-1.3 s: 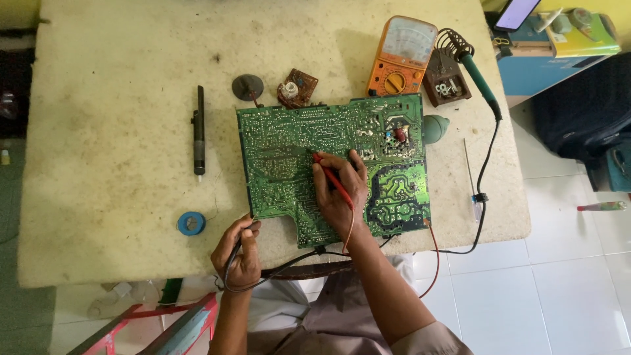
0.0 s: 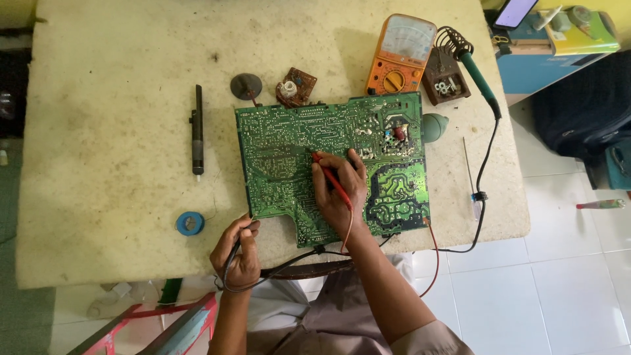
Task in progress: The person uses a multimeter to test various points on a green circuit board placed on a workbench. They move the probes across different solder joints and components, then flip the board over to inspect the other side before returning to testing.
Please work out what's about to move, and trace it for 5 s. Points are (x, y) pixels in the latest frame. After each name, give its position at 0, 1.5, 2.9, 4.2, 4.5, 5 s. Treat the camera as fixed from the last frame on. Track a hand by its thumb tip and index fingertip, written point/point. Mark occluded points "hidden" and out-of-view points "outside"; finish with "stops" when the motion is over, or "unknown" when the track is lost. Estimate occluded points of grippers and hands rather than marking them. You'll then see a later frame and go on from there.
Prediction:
red multimeter probe: (331, 178) (331, 178) (375, 185) (370, 184) (346, 178) (344, 177)
right hand: (315, 165)/(321, 166) (316, 165)/(321, 167) (355, 168)/(363, 168) (353, 166)/(359, 168) (329, 168)/(335, 166) (328, 167)/(335, 166)

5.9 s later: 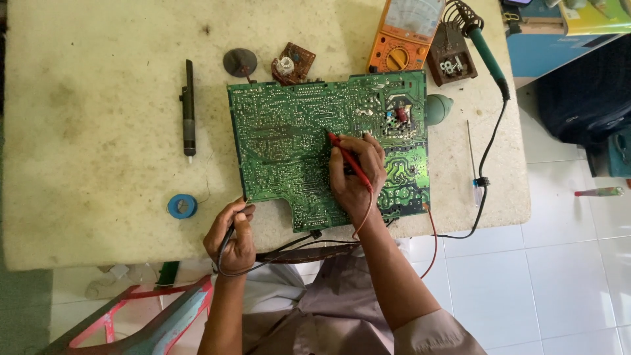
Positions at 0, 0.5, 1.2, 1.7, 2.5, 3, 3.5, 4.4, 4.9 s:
red multimeter probe: (350, 161) (349, 158) (350, 160) (353, 161) (352, 160) (354, 161) (354, 165) (366, 193) (354, 185)
right hand: (334, 148)/(339, 147) (333, 148)/(339, 147) (334, 147)/(340, 146) (338, 147)/(344, 148) (340, 149)/(343, 144) (341, 152)/(344, 147) (340, 156)/(342, 150) (351, 185)/(351, 178) (336, 174)/(341, 173)

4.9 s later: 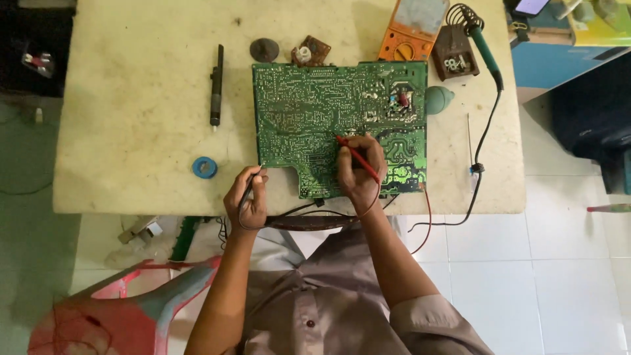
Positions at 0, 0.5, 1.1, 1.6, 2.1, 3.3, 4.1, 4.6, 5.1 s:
red multimeter probe: (359, 159) (354, 151) (355, 152) (359, 151) (361, 151) (354, 156) (351, 157) (351, 155) (357, 217)
black multimeter probe: (247, 190) (249, 188) (248, 188) (244, 190) (246, 189) (245, 188) (245, 189) (245, 189) (285, 201)
left hand: (256, 177)/(259, 168) (256, 176)/(260, 169) (257, 177)/(261, 169) (256, 175)/(261, 169) (256, 175)/(260, 169) (256, 174)/(259, 168) (256, 175)/(259, 169) (256, 175)/(258, 168) (307, 190)/(299, 171)
right hand: (343, 148)/(348, 147) (341, 144)/(346, 143) (341, 144)/(347, 143) (342, 144)/(347, 143) (343, 144)/(348, 142) (342, 148)/(347, 146) (337, 147)/(342, 147) (338, 147)/(342, 147) (338, 194)/(327, 165)

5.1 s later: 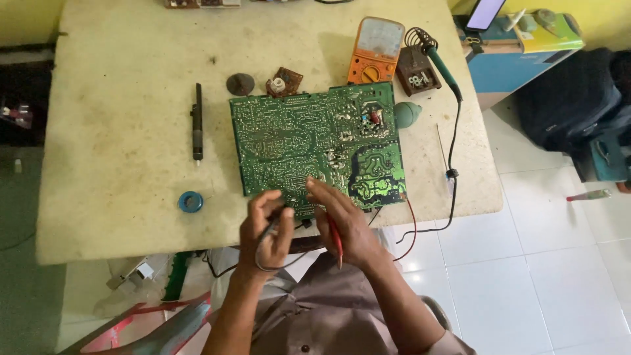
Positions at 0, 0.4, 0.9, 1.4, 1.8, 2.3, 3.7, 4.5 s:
large green and brown circuit board: (317, 149) (317, 149) (317, 149) (319, 150) (318, 147) (252, 120) (333, 164) (307, 169)
red multimeter probe: (334, 233) (439, 250) (439, 184) (439, 184) hidden hidden hidden hidden
black multimeter probe: (270, 225) (342, 210) (437, 190) stops
left hand: (290, 212)/(281, 195) (339, 237)/(337, 211) (259, 202)/(249, 196) (247, 159)/(243, 157) (248, 149)/(244, 149) (155, 109)/(152, 86) (268, 180)/(245, 138) (242, 165)/(238, 138)
right hand: (321, 213)/(306, 186) (422, 222)/(414, 210) (462, 202)/(474, 163) (389, 159)/(402, 147) (380, 135)/(394, 132) (333, 123)/(326, 129) (410, 142)/(409, 130) (376, 162)/(376, 150)

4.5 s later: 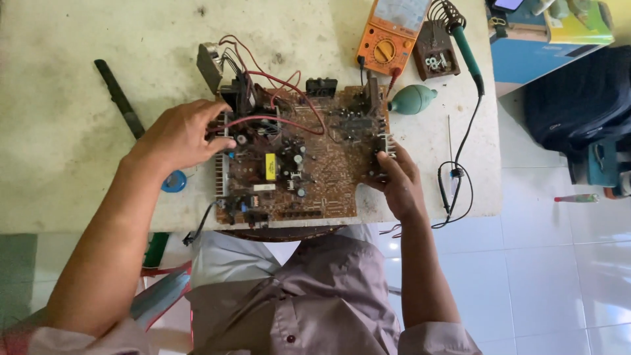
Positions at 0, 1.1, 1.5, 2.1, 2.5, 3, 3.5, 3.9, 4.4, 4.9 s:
large green and brown circuit board: (304, 155) (287, 149) (287, 149) (287, 126) (287, 125) (284, 121) (276, 99) (280, 113) (287, 125) (284, 130)
left hand: (230, 144)/(227, 111) (219, 222)/(204, 194) (219, 218)/(206, 199) (203, 179)/(182, 160) (200, 172)/(181, 156) (193, 169)/(175, 154) (172, 128)/(158, 118) (180, 147)/(164, 133) (189, 176)/(171, 161) (192, 192)/(176, 175)
right hand: (381, 154)/(382, 140) (356, 173)/(380, 137) (358, 167)/(381, 138) (382, 108)/(400, 91) (381, 105)/(400, 87) (369, 106)/(383, 97) (367, 95)/(383, 90) (367, 107)/(391, 98) (367, 121)/(378, 112) (369, 125)/(383, 109)

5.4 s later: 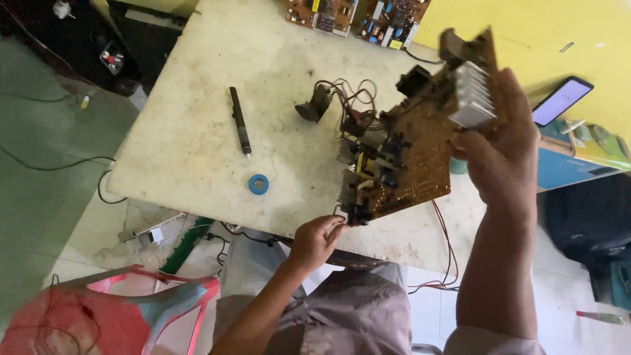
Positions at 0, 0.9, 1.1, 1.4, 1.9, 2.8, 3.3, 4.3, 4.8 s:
large green and brown circuit board: (414, 148) (292, 159) (283, 165) (338, 158) (364, 171) (387, 171) stops
left hand: (344, 227)/(344, 221) (214, 141)/(219, 131) (215, 145)/(209, 144) (265, 142)/(260, 134) (299, 152)/(289, 147) (298, 179)/(291, 174) stops
right hand: (461, 139)/(500, 71) (359, 174)/(380, 163) (355, 173)/(354, 173) (405, 169)/(403, 166) (429, 180)/(425, 182) (449, 207)/(448, 204) (448, 207)/(448, 206) (430, 217)/(444, 206) (431, 217)/(445, 207)

